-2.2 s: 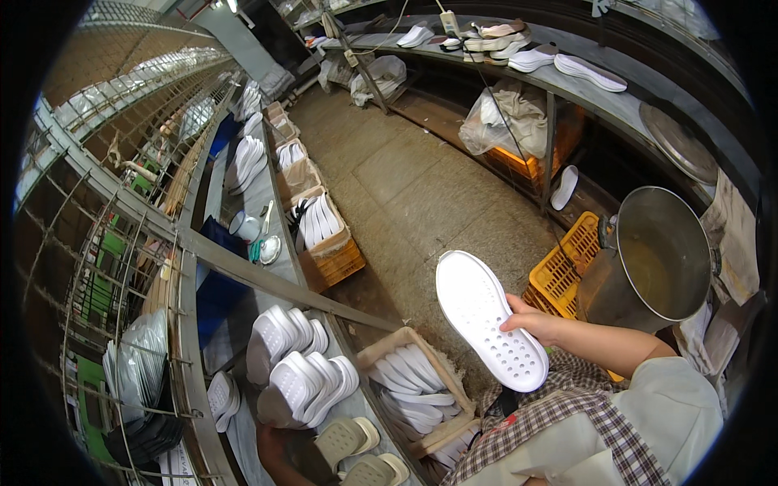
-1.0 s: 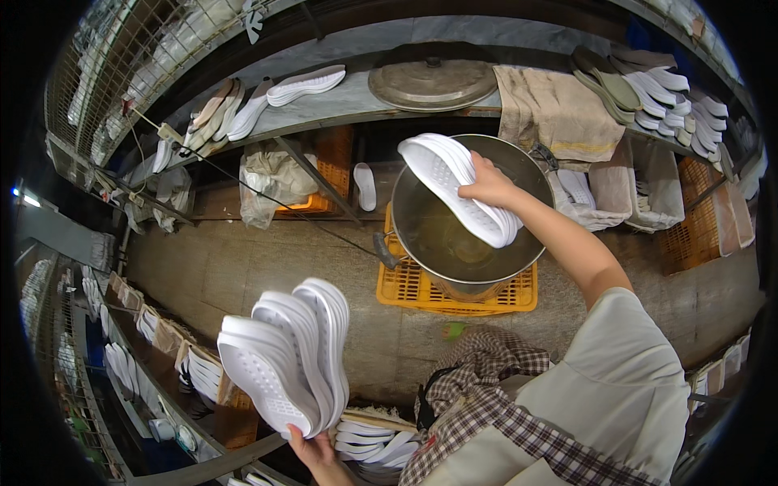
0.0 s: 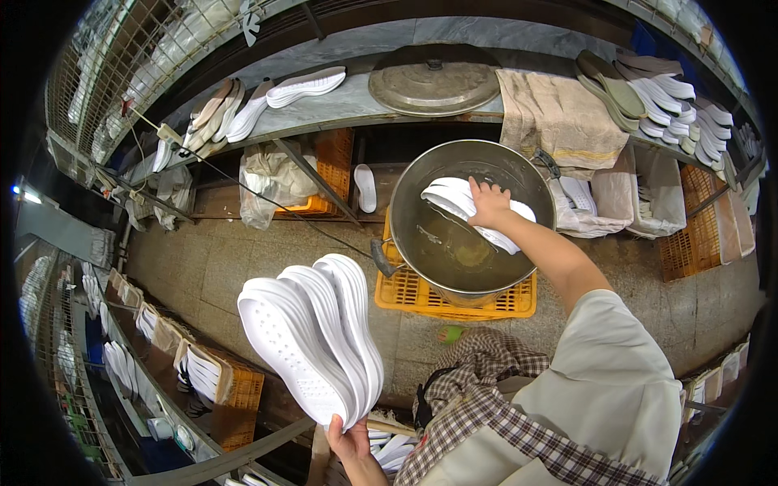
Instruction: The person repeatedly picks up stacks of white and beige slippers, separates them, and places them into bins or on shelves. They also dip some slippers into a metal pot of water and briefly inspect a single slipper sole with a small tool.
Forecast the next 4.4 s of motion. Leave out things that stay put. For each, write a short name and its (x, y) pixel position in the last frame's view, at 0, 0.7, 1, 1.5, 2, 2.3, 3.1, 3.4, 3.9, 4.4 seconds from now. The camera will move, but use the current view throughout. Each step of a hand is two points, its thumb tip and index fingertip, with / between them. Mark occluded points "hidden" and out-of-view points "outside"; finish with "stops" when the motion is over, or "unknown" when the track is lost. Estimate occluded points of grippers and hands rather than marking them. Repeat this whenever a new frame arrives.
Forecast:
stack of white perforated soles: (477, 213) (505, 187) (562, 169) (639, 236) (637, 248) (630, 242) (375, 255) (288, 364) (339, 447) (359, 443)
fanned stack of white soles: (312, 340) (364, 269) (428, 199) (475, 206) (483, 210) (487, 206) (235, 343) (292, 436) (377, 471) (368, 465)
left hand: (335, 417)/(327, 395) (358, 353)/(350, 325) (396, 256)/(383, 238) (433, 235)/(429, 217) (431, 237)/(432, 221) (445, 213)/(437, 195) (217, 381)/(208, 378) (293, 451)/(279, 453) (372, 484)/outside (355, 466)/(359, 466)
right hand: (473, 225)/(474, 178) (500, 197)/(495, 149) (554, 164)/(552, 148) (630, 249)/(632, 239) (631, 264)/(632, 255) (627, 253)/(626, 242) (422, 216)/(415, 199) (328, 353)/(315, 317) (370, 439)/(351, 430) (382, 435)/(379, 436)

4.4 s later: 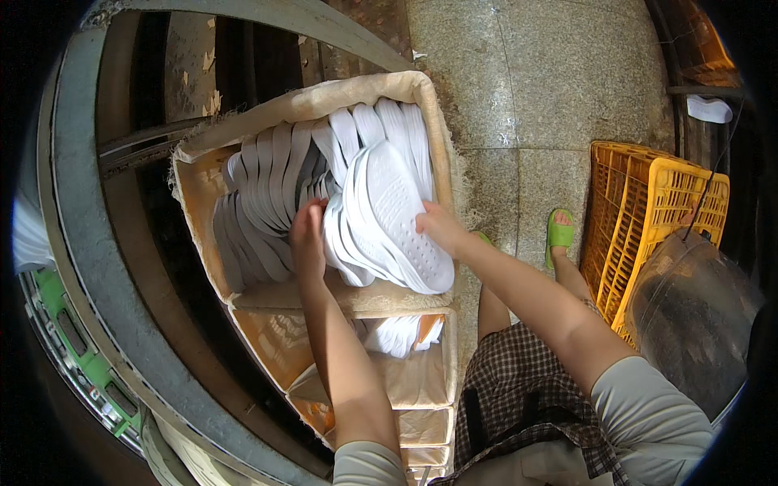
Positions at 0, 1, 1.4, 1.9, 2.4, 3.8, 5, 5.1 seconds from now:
stack of white perforated soles: (395, 219) (406, 221) (415, 221) (406, 216) (405, 249) stops
fanned stack of white soles: (344, 237) (363, 225) (365, 233) (362, 244) stops
small bunch of white soles: (65, 244) (65, 244) (65, 244) (65, 244) (65, 244) (77, 288) outside outside
left hand: (324, 207)/(324, 202) (358, 202)/(343, 216) (346, 220)/(323, 212) (436, 271)/(405, 253) (496, 330)/(452, 301) (88, 310)/(90, 290) outside/(546, 437) outside/(542, 427)
right hand: (418, 224)/(406, 209) (427, 249)/(424, 219) (451, 252)/(436, 224) (443, 255)/(436, 236) (488, 278)/(482, 264) (559, 292)/(561, 275) unknown

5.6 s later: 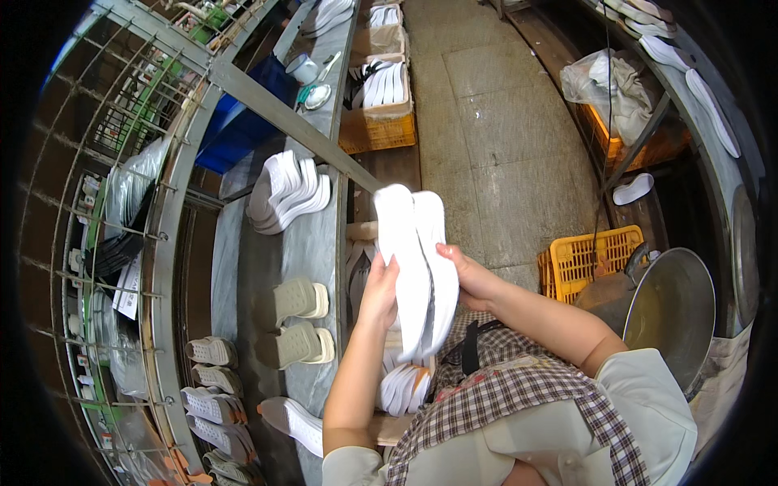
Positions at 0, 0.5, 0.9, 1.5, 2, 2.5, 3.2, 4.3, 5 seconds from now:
small bunch of white soles: (416, 270) (397, 233) (394, 255) (391, 246) (395, 281) (248, 175) (266, 184) (406, 263) (383, 257)
large stack of white soles: (288, 192) (288, 192) (288, 192) (288, 192) (288, 192) (288, 192) (297, 204) (380, 231) (364, 245)
left hand: (402, 258)/(400, 246) (389, 246)/(386, 226) (387, 245)/(400, 235) (339, 269)/(373, 234) (323, 251)/(317, 246) (217, 210)/(226, 200) (243, 225)/(257, 221) (371, 309)/(361, 306) (376, 303)/(352, 293)
right hand: (433, 244)/(415, 252) (427, 273)/(419, 220) (430, 266)/(415, 231) (490, 222)/(453, 206) (442, 257)/(410, 266) (243, 173)/(264, 162) (316, 179)/(333, 157) (391, 238)/(394, 232) (388, 267)/(391, 261)

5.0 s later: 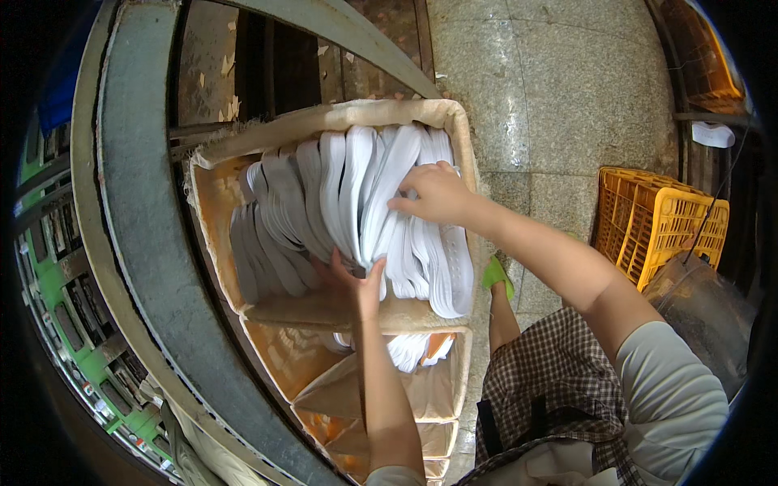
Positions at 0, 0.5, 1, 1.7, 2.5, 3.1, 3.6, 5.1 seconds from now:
small bunch of white soles: (387, 194) (403, 188) (410, 183) stops
large stack of white soles: (340, 194) (344, 192) (366, 324) stops
bunch of beige soles: (167, 407) (167, 407) (167, 407) (165, 425) (164, 449) outside outside outside
left hand: (376, 264)/(330, 254) (331, 227)/(303, 217) (386, 299)/(393, 296) (198, 412)/(198, 406) outside/(204, 482) outside outside outside
right hand: (398, 212)/(400, 192) (418, 240)/(411, 207) (501, 252)/(495, 237) (538, 347)/(539, 330) outside unknown

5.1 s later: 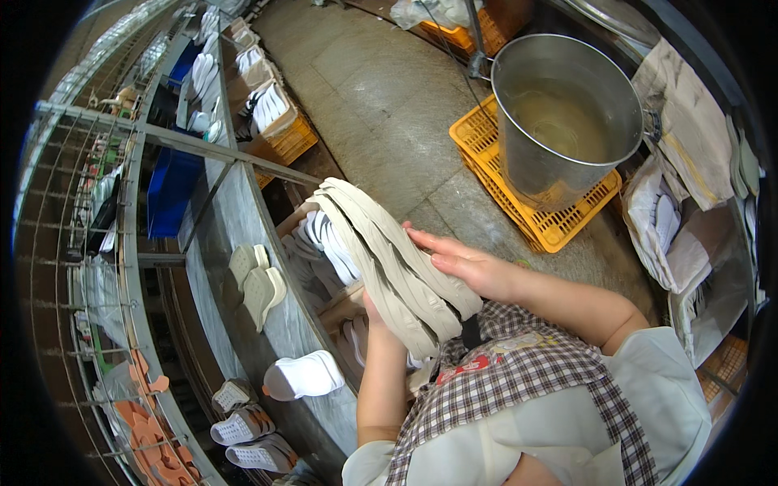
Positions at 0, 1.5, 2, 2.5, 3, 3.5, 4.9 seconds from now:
bunch of beige soles: (391, 265) (340, 304) (342, 304) (361, 300) (251, 299) (221, 261) (221, 263)
bunch of beige soles: (232, 395) (232, 395) (232, 395) (232, 395) (232, 395) (232, 395) (232, 362)
left hand: (380, 250)/(401, 227) (337, 311)/(354, 286) (322, 312)/(344, 302) (353, 297)/(340, 287) (262, 298)/(273, 279) (216, 278)/(228, 279) (282, 415)/(281, 397)
right hand: (432, 258)/(412, 234) (394, 289)/(374, 258) (397, 266)/(369, 266) (389, 279)/(370, 277) (386, 242)/(368, 254) (459, 266)/(454, 268) (393, 296)/(385, 290)

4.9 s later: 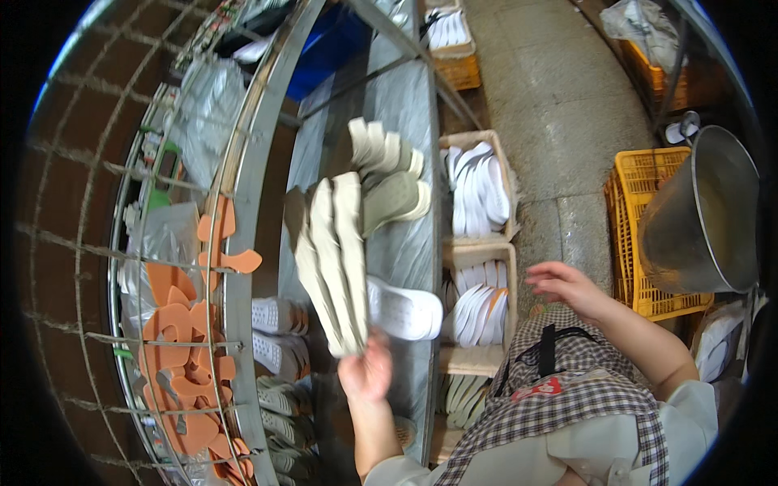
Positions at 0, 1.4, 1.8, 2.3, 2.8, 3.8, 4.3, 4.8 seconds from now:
bunch of beige soles: (374, 146) (374, 146) (374, 146) (374, 146) (374, 146) (374, 146) (374, 146) (367, 166)
bunch of beige soles: (331, 261) (523, 259) (515, 305) (521, 306) (507, 298) (491, 310) (370, 199) (361, 221)
short pile of beige perforated soles: (407, 162) (407, 162) (407, 162) (407, 162) (407, 162) (407, 162) (407, 162) (403, 187)
short pile of beige perforated soles: (394, 200) (394, 200) (394, 200) (394, 200) (394, 200) (394, 200) (394, 200) (390, 224)
left hand: (354, 345)/(364, 325) (459, 323)/(463, 290) (424, 223)/(429, 211) (466, 324)/(497, 308) (485, 300)/(495, 285) (462, 299)/(493, 287) (350, 218)/(365, 206) (333, 218)/(360, 202)
right hand: (541, 284)/(531, 272) (643, 296)/(536, 258) (599, 306)/(534, 289) (575, 345)/(543, 283) (574, 344)/(538, 289) (529, 312)/(507, 284) (415, 122)/(419, 115) (383, 135)/(393, 161)

